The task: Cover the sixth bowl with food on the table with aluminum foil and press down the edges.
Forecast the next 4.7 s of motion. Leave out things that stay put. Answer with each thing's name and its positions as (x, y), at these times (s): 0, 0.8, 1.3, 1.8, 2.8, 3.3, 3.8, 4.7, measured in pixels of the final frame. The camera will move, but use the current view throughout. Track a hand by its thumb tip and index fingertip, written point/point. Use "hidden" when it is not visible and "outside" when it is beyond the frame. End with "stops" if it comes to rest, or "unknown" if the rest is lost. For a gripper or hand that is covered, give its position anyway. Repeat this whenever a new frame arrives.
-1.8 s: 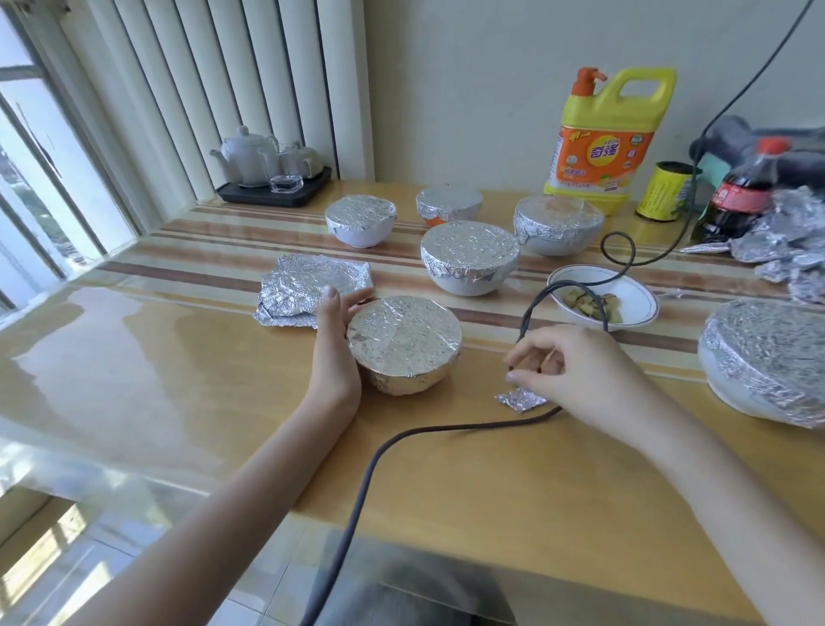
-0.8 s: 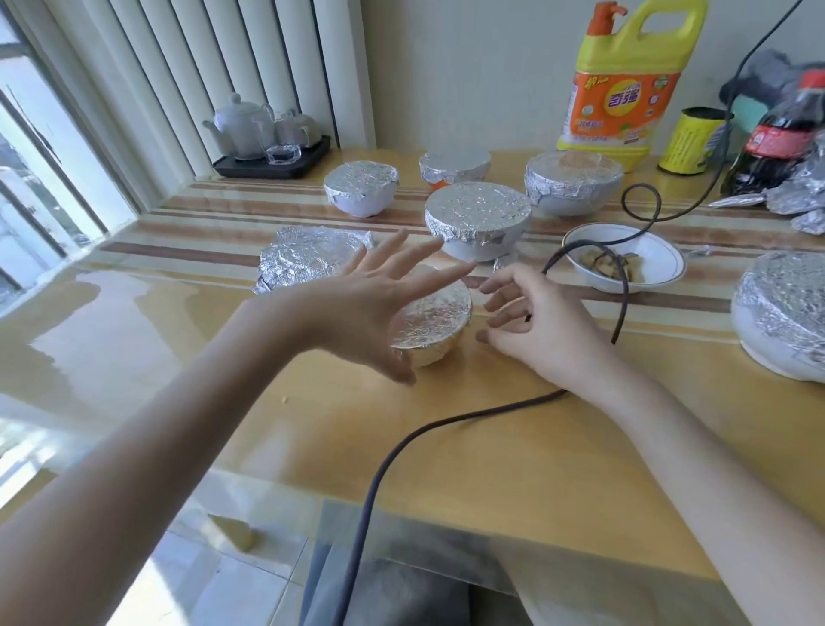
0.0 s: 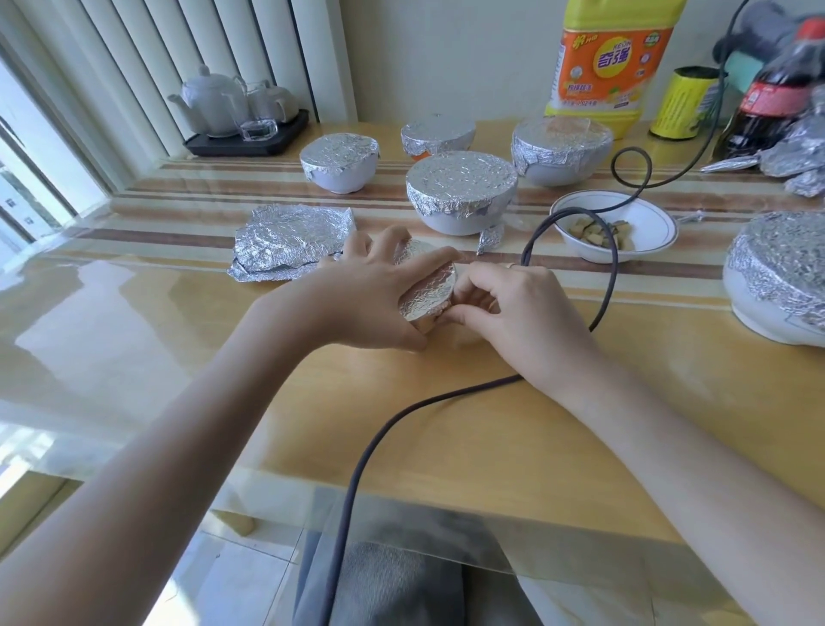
small foil-covered bowl: (419, 297) (418, 293) (415, 277) (410, 293) (406, 295) (406, 293) (402, 282) (392, 291)
left hand: (426, 336)/(457, 243) (425, 338)/(455, 242) (473, 339)/(432, 210) (444, 340)/(452, 244) (415, 369)/(458, 250) (408, 361)/(450, 251) (414, 332)/(426, 237) (402, 331)/(432, 248)
right hand: (441, 313)/(457, 305) (440, 307)/(454, 269) (462, 296)/(442, 254) (459, 278)/(432, 267) (434, 301)/(438, 281) (430, 274)/(461, 251) (426, 265)/(449, 257) (417, 292)/(425, 294)

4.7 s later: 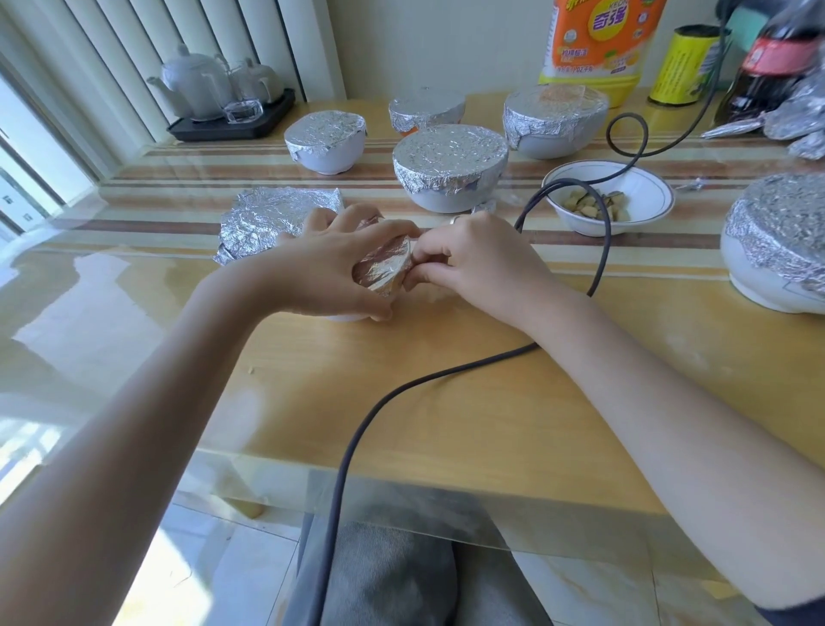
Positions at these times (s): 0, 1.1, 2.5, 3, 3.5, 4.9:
small foil-covered bowl: (379, 271) (379, 270) (359, 271) (359, 271) (359, 271) (366, 274)
crinkled foil sheet: (273, 222) (273, 222) (323, 194) (333, 181) (335, 189) (357, 196)
left hand: (390, 311)/(420, 226) (390, 308)/(419, 231) (422, 286)/(411, 184) (328, 209)/(350, 234) (322, 250)/(342, 214) (349, 215)/(359, 196)
right hand: (405, 272)/(414, 273) (405, 263)/(426, 255) (412, 211)/(387, 232) (429, 182)/(379, 190) (390, 244)/(358, 227) (391, 218)/(373, 203)

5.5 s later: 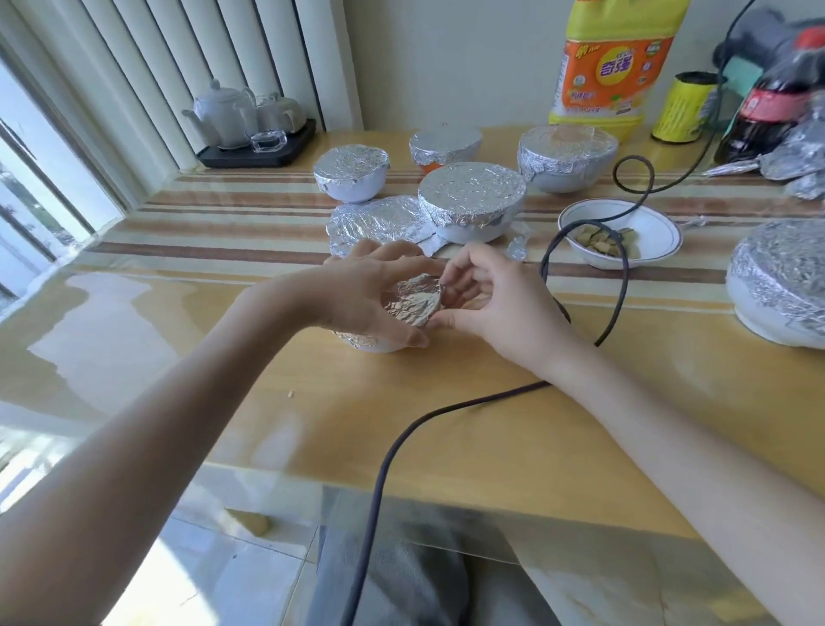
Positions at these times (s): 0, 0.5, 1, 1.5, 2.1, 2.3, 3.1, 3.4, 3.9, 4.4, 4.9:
small foil-covered bowl: (402, 305) (403, 306) (401, 301) (384, 315) (380, 317) (379, 317) (381, 318) (381, 318) (367, 319) (360, 313) (360, 309)
left hand: (427, 344)/(456, 276) (428, 340)/(452, 282) (428, 333)/(441, 262) (395, 361)/(430, 293) (388, 363)/(430, 295) (389, 364)/(431, 294) (391, 365)/(434, 296) (390, 363)/(425, 296) (357, 397)/(399, 260) (290, 244)/(341, 255) (281, 270)/(337, 272)
right hand: (422, 321)/(445, 287) (440, 321)/(448, 300) (426, 319)/(430, 300) (419, 327)/(429, 312) (407, 317)/(448, 313) (416, 304)/(430, 309) (417, 323)/(425, 316) (416, 307)/(438, 298) (385, 351)/(389, 269) (405, 241)/(392, 246) (410, 223)/(374, 266)

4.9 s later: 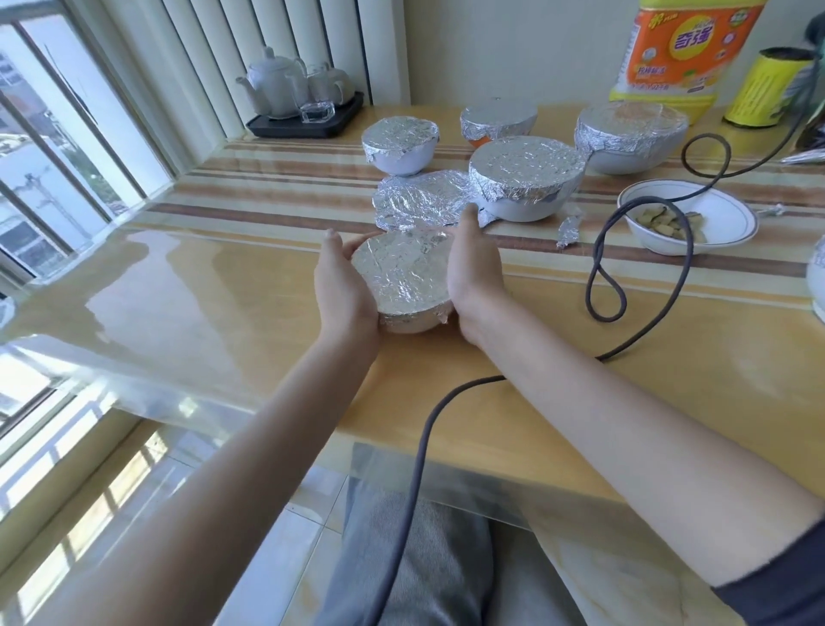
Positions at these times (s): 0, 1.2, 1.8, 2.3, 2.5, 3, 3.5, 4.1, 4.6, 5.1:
small foil-covered bowl: (405, 278) (437, 292) (420, 289) (423, 287) (422, 288) (421, 287) (445, 295) (427, 278) (426, 279) (440, 286)
left hand: (331, 232)/(385, 238) (428, 349)/(487, 253) (414, 230)/(415, 249) (407, 227)/(399, 256) (405, 226)/(396, 263) (380, 221)/(420, 232) (352, 243)/(419, 261) (346, 220)/(407, 229) (347, 209)/(417, 230) (448, 311)/(470, 199)
right hand: (464, 190)/(422, 234) (468, 327)/(483, 276) (434, 232)/(429, 257) (437, 228)/(451, 246) (422, 229)/(431, 259) (458, 220)/(437, 247) (485, 180)/(428, 231) (475, 182)/(415, 232) (496, 187)/(432, 206) (479, 345)/(512, 302)

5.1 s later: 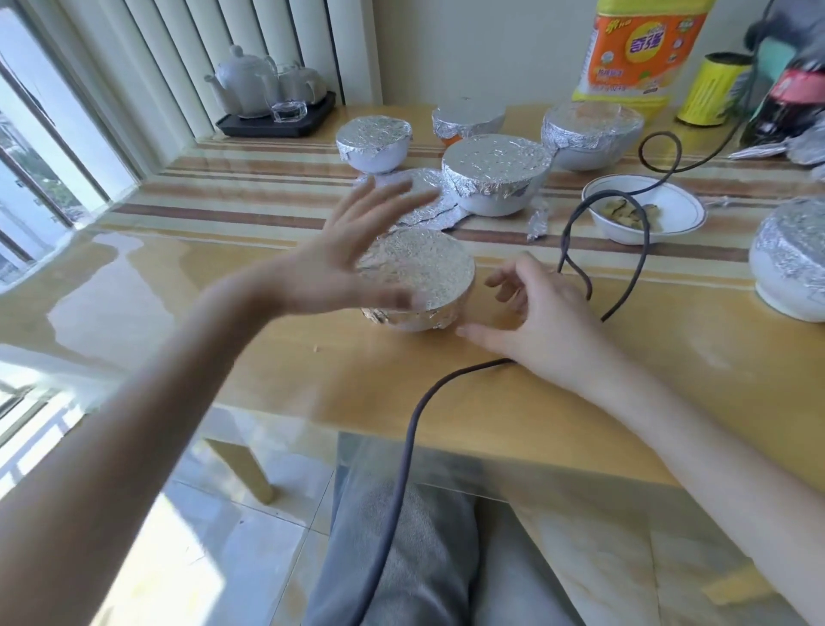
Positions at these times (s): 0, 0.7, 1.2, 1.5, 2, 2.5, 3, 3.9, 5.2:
small foil-covered bowl: (418, 276) (438, 289) (437, 291) (438, 291) (438, 290) (436, 289) (428, 295) (418, 292) (424, 298)
left hand: (426, 299)/(444, 192) (439, 335)/(497, 272) (438, 336)/(500, 271) (442, 334)/(495, 262) (445, 333)/(495, 262) (441, 328)/(484, 255) (423, 381)/(477, 241) unknown
right hand: (457, 333)/(486, 291) (450, 312)/(468, 308) (460, 303)/(472, 315) (455, 294)/(490, 298) (444, 303)/(484, 294) (442, 301)/(482, 287) (429, 323)/(458, 295) (457, 299)/(466, 307) (478, 306)/(471, 302)

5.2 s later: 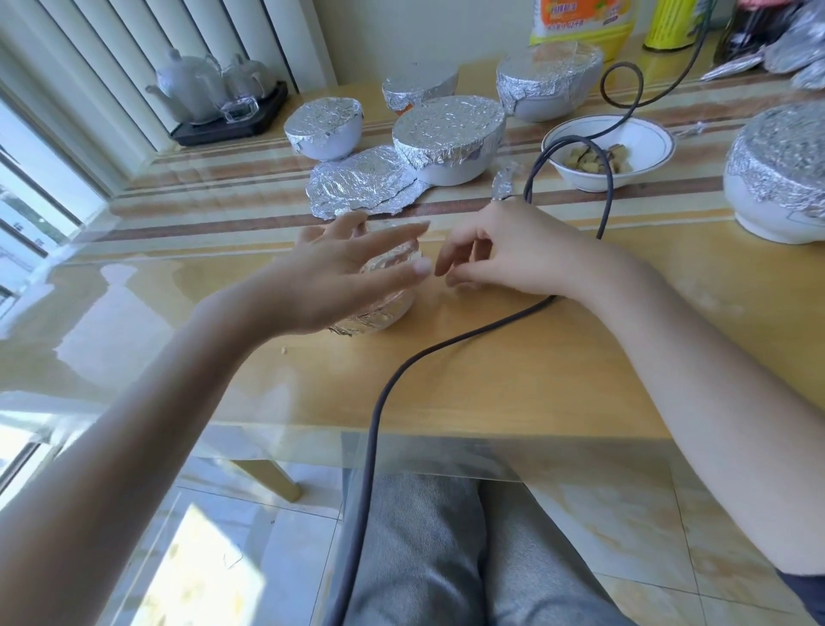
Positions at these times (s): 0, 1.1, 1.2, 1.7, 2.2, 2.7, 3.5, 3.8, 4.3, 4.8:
small foil-covered bowl: (371, 284) (349, 276) (349, 276) (357, 277) (362, 266) (352, 264) (356, 265) (355, 263) (355, 265) (228, 204)
left hand: (431, 274)/(434, 219) (258, 212)/(338, 228) (264, 212)/(340, 232) (247, 210)/(329, 218) (268, 214)/(336, 226) (278, 192)/(351, 226) (277, 195)/(353, 225) (269, 192)/(346, 223) (231, 240)/(313, 240) (119, 190)/(214, 184)
right hand: (442, 282)/(433, 280) (370, 193)/(351, 228) (360, 189)/(358, 236) (433, 214)/(403, 215) (401, 164)/(352, 213) (418, 191)/(376, 206) (421, 206)/(387, 202) (420, 194)/(376, 199) (433, 216)/(387, 228) (286, 152)/(246, 176)

